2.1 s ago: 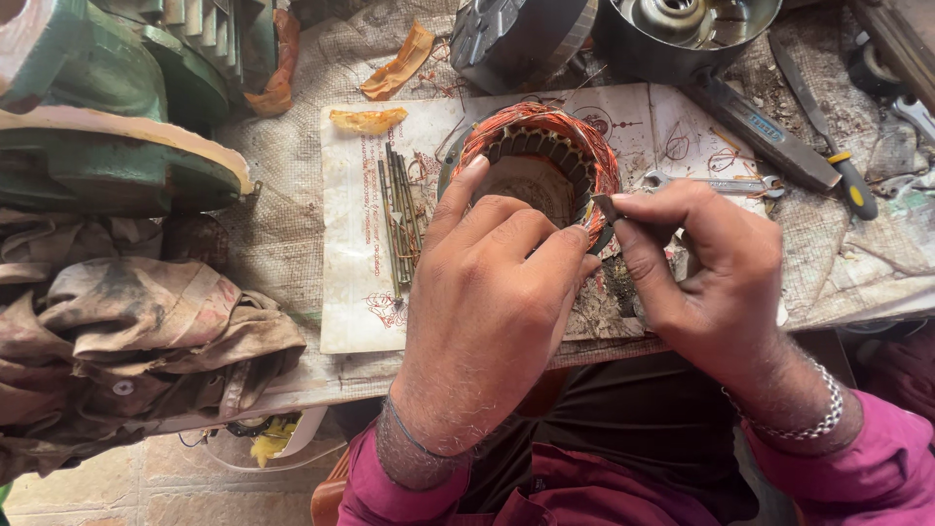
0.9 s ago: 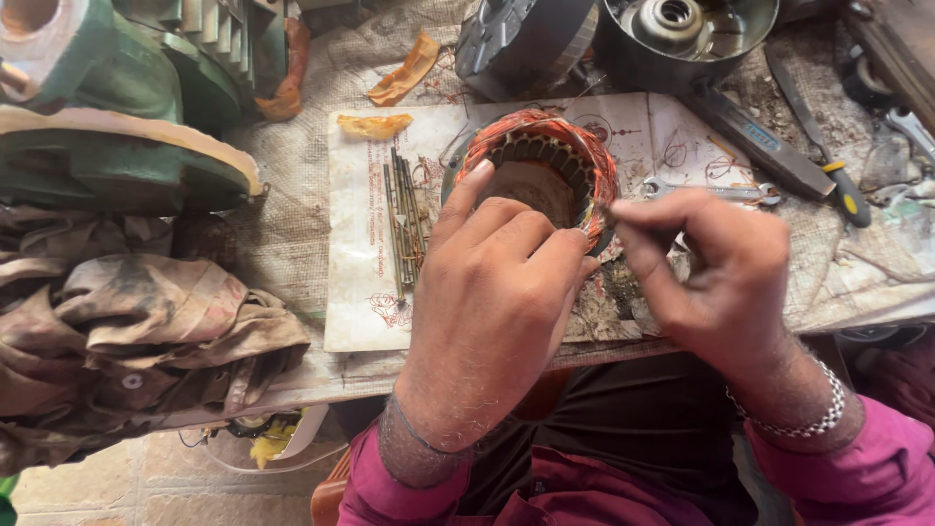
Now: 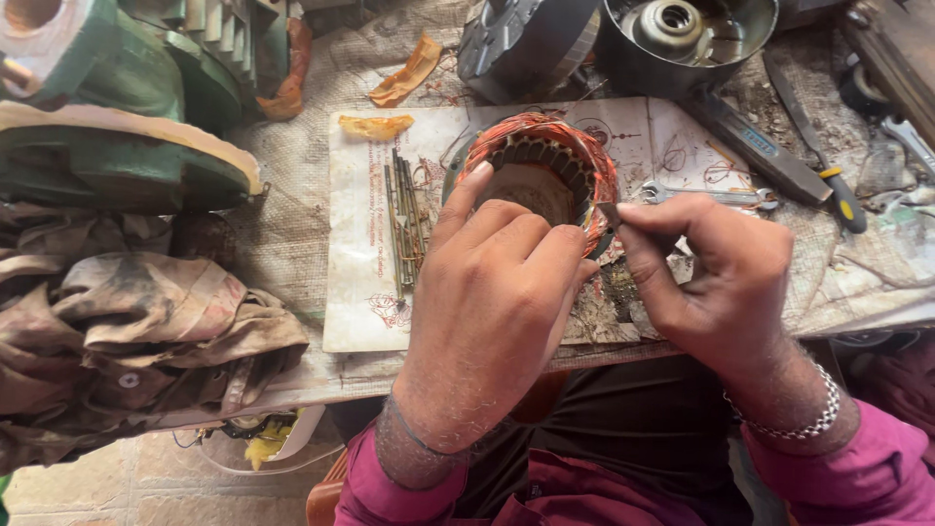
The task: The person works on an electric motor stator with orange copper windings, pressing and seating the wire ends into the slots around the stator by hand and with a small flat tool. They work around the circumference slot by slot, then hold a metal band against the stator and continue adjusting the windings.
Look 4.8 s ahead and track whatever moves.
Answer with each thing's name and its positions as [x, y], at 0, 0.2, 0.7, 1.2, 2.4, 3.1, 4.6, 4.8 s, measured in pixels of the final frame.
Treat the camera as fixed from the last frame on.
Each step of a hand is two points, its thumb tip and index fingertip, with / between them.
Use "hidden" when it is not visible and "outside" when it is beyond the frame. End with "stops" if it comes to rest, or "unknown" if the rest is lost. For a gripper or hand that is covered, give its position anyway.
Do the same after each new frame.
small flat dark tool: [609, 215] [611, 212] [608, 216] [609, 229] [604, 237] [609, 223] hidden [603, 226]
left hand: [591, 272]/[575, 248] [592, 271]/[575, 252] [590, 270]/[571, 252] [588, 270]/[569, 255] [585, 270]/[563, 258] [588, 273]/[563, 260] [548, 284]/[547, 190] [546, 282]/[546, 197]
right hand: [624, 231]/[628, 216] [625, 230]/[630, 214] [619, 235]/[632, 215] [615, 240]/[630, 230] [617, 245]/[630, 233] [616, 243]/[627, 231] [607, 249]/[614, 238] [608, 246]/[612, 237]

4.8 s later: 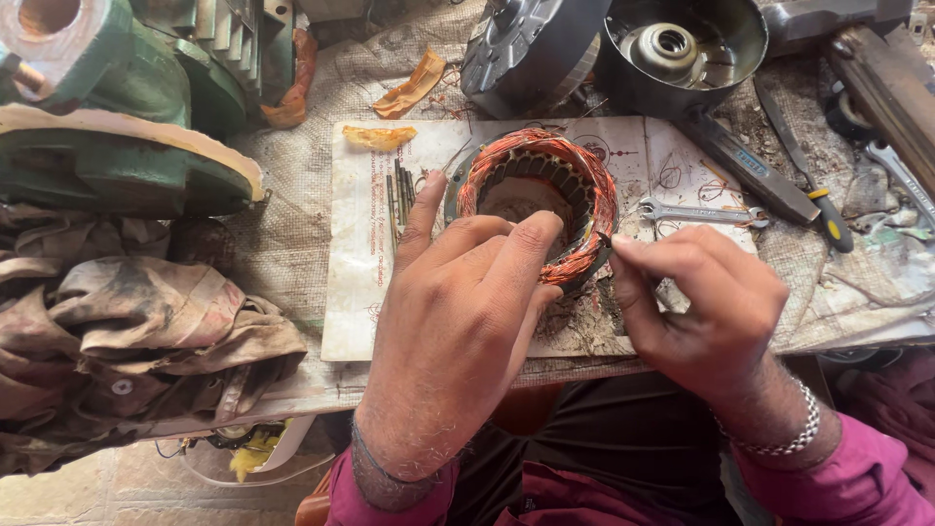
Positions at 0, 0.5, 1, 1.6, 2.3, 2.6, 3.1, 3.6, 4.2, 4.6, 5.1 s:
small flat dark tool: [605, 241] hidden hidden [603, 239] hidden hidden hidden hidden [607, 248] [612, 259] [613, 255]
left hand: [549, 296]/[552, 213] [552, 292]/[551, 220] [552, 292]/[551, 224] [550, 293]/[551, 225] [553, 288]/[553, 225] [553, 288]/[549, 221] [569, 276]/[561, 235] [570, 287]/[560, 244] stops
right hand: [609, 261]/[614, 252] [609, 258]/[618, 251] [605, 264]/[605, 251] [609, 258]/[612, 246] [610, 259]/[612, 243] [607, 265]/[610, 252] [616, 259]/[619, 246] [620, 269]/[626, 255] [619, 262]/[624, 238] [623, 266]/[638, 252] [625, 263]/[637, 245]

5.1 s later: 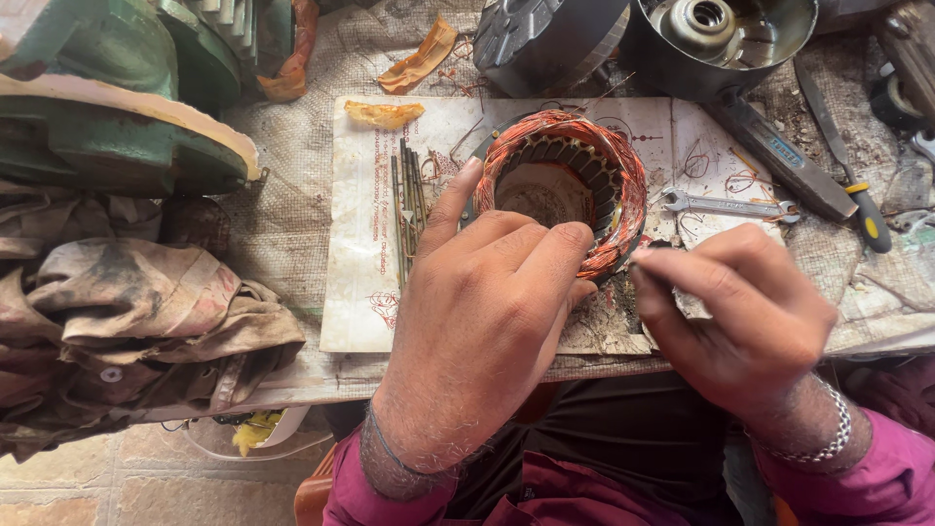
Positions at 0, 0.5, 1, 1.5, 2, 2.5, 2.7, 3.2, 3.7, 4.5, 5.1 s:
small flat dark tool: [632, 252] [633, 247] [635, 242] [632, 246] [629, 249] [632, 244] [638, 241] [643, 234] [652, 233] stops
left hand: [589, 291]/[578, 246] [589, 291]/[582, 243] [588, 291]/[582, 243] [586, 290]/[580, 244] [587, 287]/[583, 241] [588, 290]/[584, 240] [587, 295]/[583, 244] [584, 288]/[587, 253] [580, 289]/[582, 259] stops
right hand: [644, 261]/[659, 242] [643, 261]/[655, 242] [644, 257]/[654, 237] [643, 255]/[653, 236] [650, 246]/[662, 227] [654, 242]/[666, 232] [655, 242]/[671, 229] [652, 235]/[670, 225] [652, 237]/[670, 226] [650, 236]/[668, 221] [651, 233]/[668, 216]

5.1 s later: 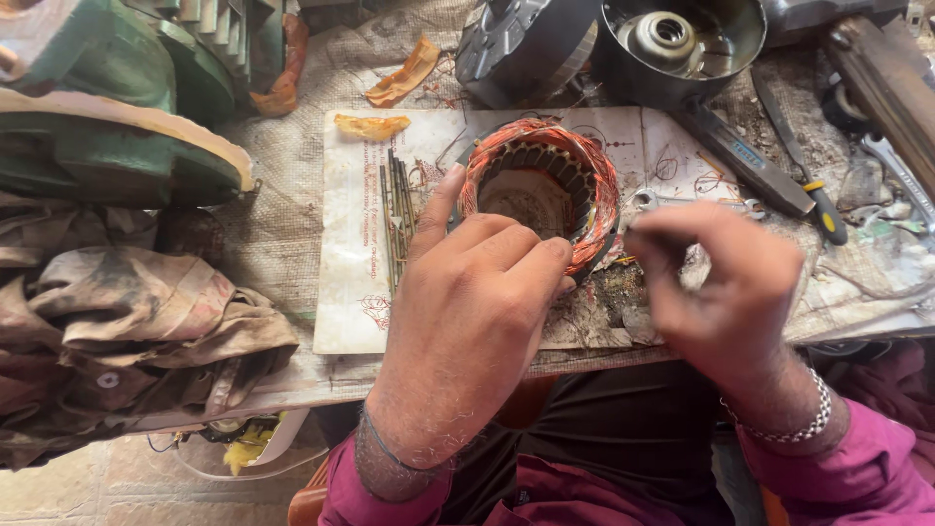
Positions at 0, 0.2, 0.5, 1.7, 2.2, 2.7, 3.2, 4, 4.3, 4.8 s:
small flat dark tool: [628, 231] [629, 215] [638, 221] [589, 207] [604, 191] [596, 199] hidden hidden [594, 195] [606, 175]
left hand: [555, 275]/[561, 256] [557, 277]/[564, 254] [563, 279]/[563, 255] [566, 268]/[559, 270] [584, 273]/[563, 273] [586, 277]/[566, 268] stops
right hand: [626, 231]/[641, 214] [628, 231]/[644, 215] [642, 230]/[664, 220] [634, 196]/[616, 193] [626, 210]/[627, 195] [629, 213]/[620, 200] [628, 219]/[612, 200] [638, 218]/[620, 202] [632, 219]/[609, 202] [628, 205]/[611, 191]

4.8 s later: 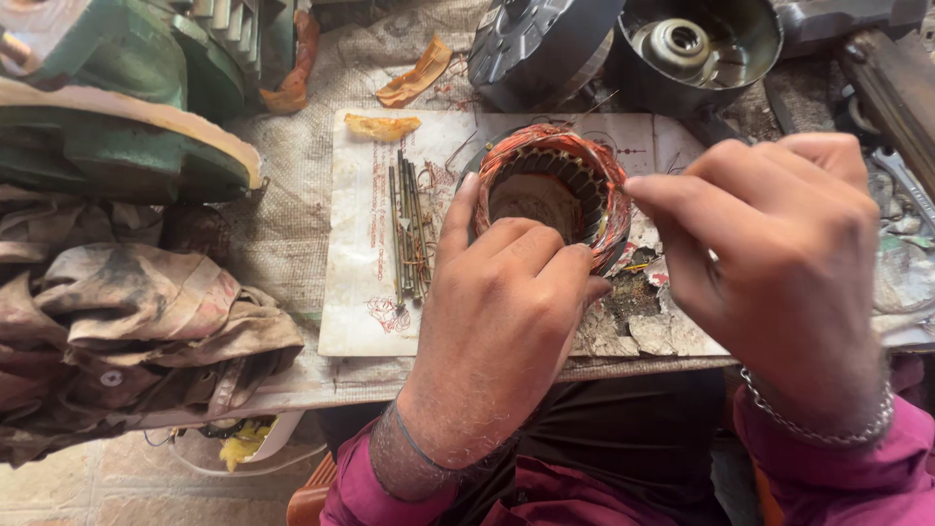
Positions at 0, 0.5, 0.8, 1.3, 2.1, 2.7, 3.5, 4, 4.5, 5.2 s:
motor stator with copper windings: [549, 203] [549, 202] [549, 202] [549, 202] [549, 202] [549, 201] [545, 204] [541, 211] [560, 212] [566, 214]
small flat dark tool: [621, 186] [619, 187] [617, 187] [615, 188] [604, 225] [611, 185] [623, 217] [619, 222] [633, 258] [661, 223]
left hand: [600, 292]/[583, 273] [601, 291]/[582, 272] [600, 293]/[579, 277] [601, 292]/[580, 274] [603, 292]/[585, 272] [599, 293]/[583, 275] [598, 275]/[512, 110] [596, 271]/[541, 159] [623, 289]/[599, 155] [631, 303]/[612, 157]
right hand: [642, 216]/[626, 202] [638, 214]/[628, 200] [639, 228]/[624, 210] [645, 226]/[632, 211] [641, 215]/[628, 200] [655, 233]/[629, 216] [666, 249]/[671, 219] [659, 258]/[632, 224] [670, 242]/[653, 220] [712, 263]/[710, 237]

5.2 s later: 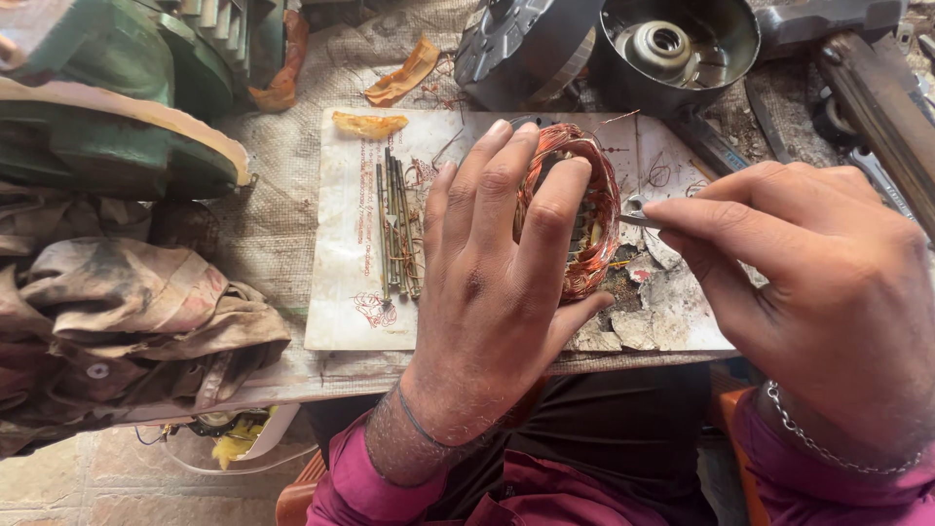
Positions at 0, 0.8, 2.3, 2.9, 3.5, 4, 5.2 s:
motor stator with copper windings: [541, 210] [551, 205] [566, 207] [556, 204] [560, 204] [568, 205] [569, 205]
left hand: [605, 298]/[579, 155] [608, 254]/[620, 170] [617, 252]/[654, 181] [607, 256]/[629, 168] [615, 247]/[646, 175] [618, 251]/[662, 186] [624, 248]/[660, 185]
right hand: [684, 259]/[681, 234] [647, 223]/[634, 208] [667, 233]/[662, 228] [651, 236]/[634, 214] [658, 246]/[655, 236] stops

